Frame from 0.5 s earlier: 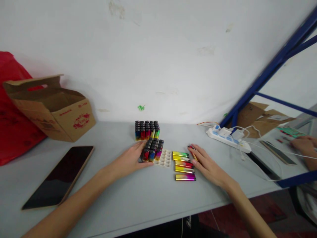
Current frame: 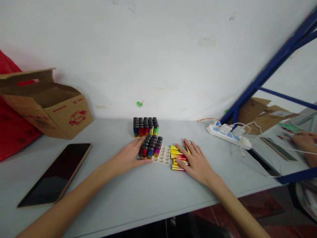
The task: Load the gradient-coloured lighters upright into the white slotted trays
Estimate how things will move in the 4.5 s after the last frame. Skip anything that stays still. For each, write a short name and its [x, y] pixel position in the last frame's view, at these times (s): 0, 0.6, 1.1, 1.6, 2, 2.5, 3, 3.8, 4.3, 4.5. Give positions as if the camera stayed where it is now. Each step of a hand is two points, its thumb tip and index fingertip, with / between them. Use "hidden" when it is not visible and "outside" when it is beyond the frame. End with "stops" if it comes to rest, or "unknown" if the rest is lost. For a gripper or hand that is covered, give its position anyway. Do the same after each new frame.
purple-gold gradient lighter: hidden [198, 150] [200, 148] [181, 126] [175, 140] [176, 138] [161, 152] [157, 153] [155, 154] [154, 154]
green-gold gradient lighter: [178, 147] [178, 141] stops
silver-gold gradient lighter: [178, 151] [178, 144] stops
red-gold gradient lighter: [180, 157] [179, 149] stops
silver-gold gradient lighter: [178, 162] [182, 153] stops
purple-gold gradient lighter: [181, 168] [182, 157] stops
right hand: [177, 160]/[176, 145] [191, 135]/[188, 128] [197, 146]/[196, 144] [178, 118]/[179, 130] [171, 132]/[173, 145] [168, 140]/[167, 143] [159, 157]/[161, 156] [190, 135]/[189, 132] [191, 138]/[190, 133] [190, 137]/[188, 136]

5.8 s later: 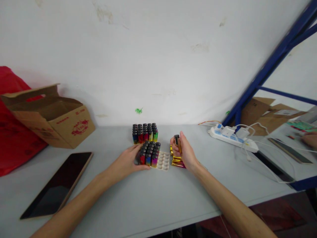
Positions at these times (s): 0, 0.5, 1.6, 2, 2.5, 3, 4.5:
silver-gold gradient lighter: [178, 143] [165, 147] [163, 150] [163, 150] [163, 150] [163, 150] hidden
red-gold gradient lighter: hidden hidden [188, 147] [187, 146] [182, 139] [177, 148] [164, 150]
right hand: [177, 132]/[172, 145] [167, 141]/[168, 142] [186, 135]/[183, 137] [185, 143]/[185, 143] [180, 133]/[177, 136] [168, 145]/[176, 154] [160, 156]/[169, 159]

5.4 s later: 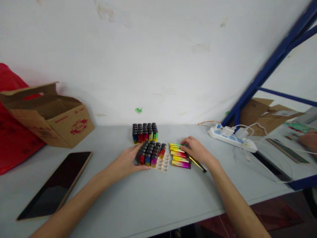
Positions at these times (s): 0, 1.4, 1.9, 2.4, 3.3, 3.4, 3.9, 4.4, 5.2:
green-gold gradient lighter: [178, 146] [181, 145] [178, 146] [165, 158] [162, 156] stops
silver-gold gradient lighter: [178, 149] [178, 149] [178, 149] [178, 149] [178, 149] [179, 150] [179, 142] [184, 141] [178, 147]
right hand: [181, 146]/[181, 145] [177, 138]/[182, 151] [176, 138]/[171, 145] [163, 156]/[169, 156] [182, 142]/[182, 146] [183, 147]/[183, 149] [184, 143]/[183, 141] [184, 133]/[181, 132] [175, 140]/[179, 154]

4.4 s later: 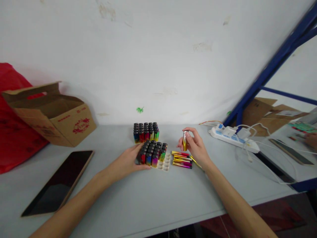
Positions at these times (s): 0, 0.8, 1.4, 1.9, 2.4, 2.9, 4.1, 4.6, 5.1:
silver-gold gradient lighter: [185, 141] [179, 147] [174, 150] [165, 157] [162, 159] stops
red-gold gradient lighter: [180, 154] hidden hidden hidden hidden [180, 155] [178, 146] [178, 148] [173, 149]
right hand: [185, 133]/[182, 132] [176, 140]/[180, 154] [173, 143]/[171, 149] [163, 158]/[169, 158] [159, 163]/[167, 163] [181, 153]/[182, 152] [178, 137]/[174, 150] [176, 138]/[177, 153] [171, 147]/[172, 147]

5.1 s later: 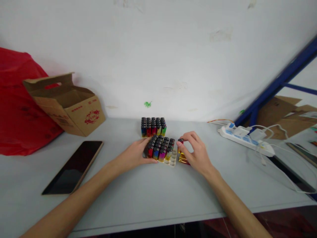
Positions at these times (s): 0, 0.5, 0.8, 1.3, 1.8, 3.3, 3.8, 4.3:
red-gold gradient lighter: [181, 145] [171, 156] [170, 155] [168, 157] stops
silver-gold gradient lighter: hidden hidden hidden [189, 157] [185, 140] [183, 141] [181, 139] [177, 143]
right hand: [179, 142]/[180, 144] [170, 158]/[175, 158] [166, 161]/[175, 160] [193, 157]/[193, 154] [189, 141]/[190, 141] [180, 132]/[184, 146] [180, 132]/[177, 137] [175, 139]/[176, 139]

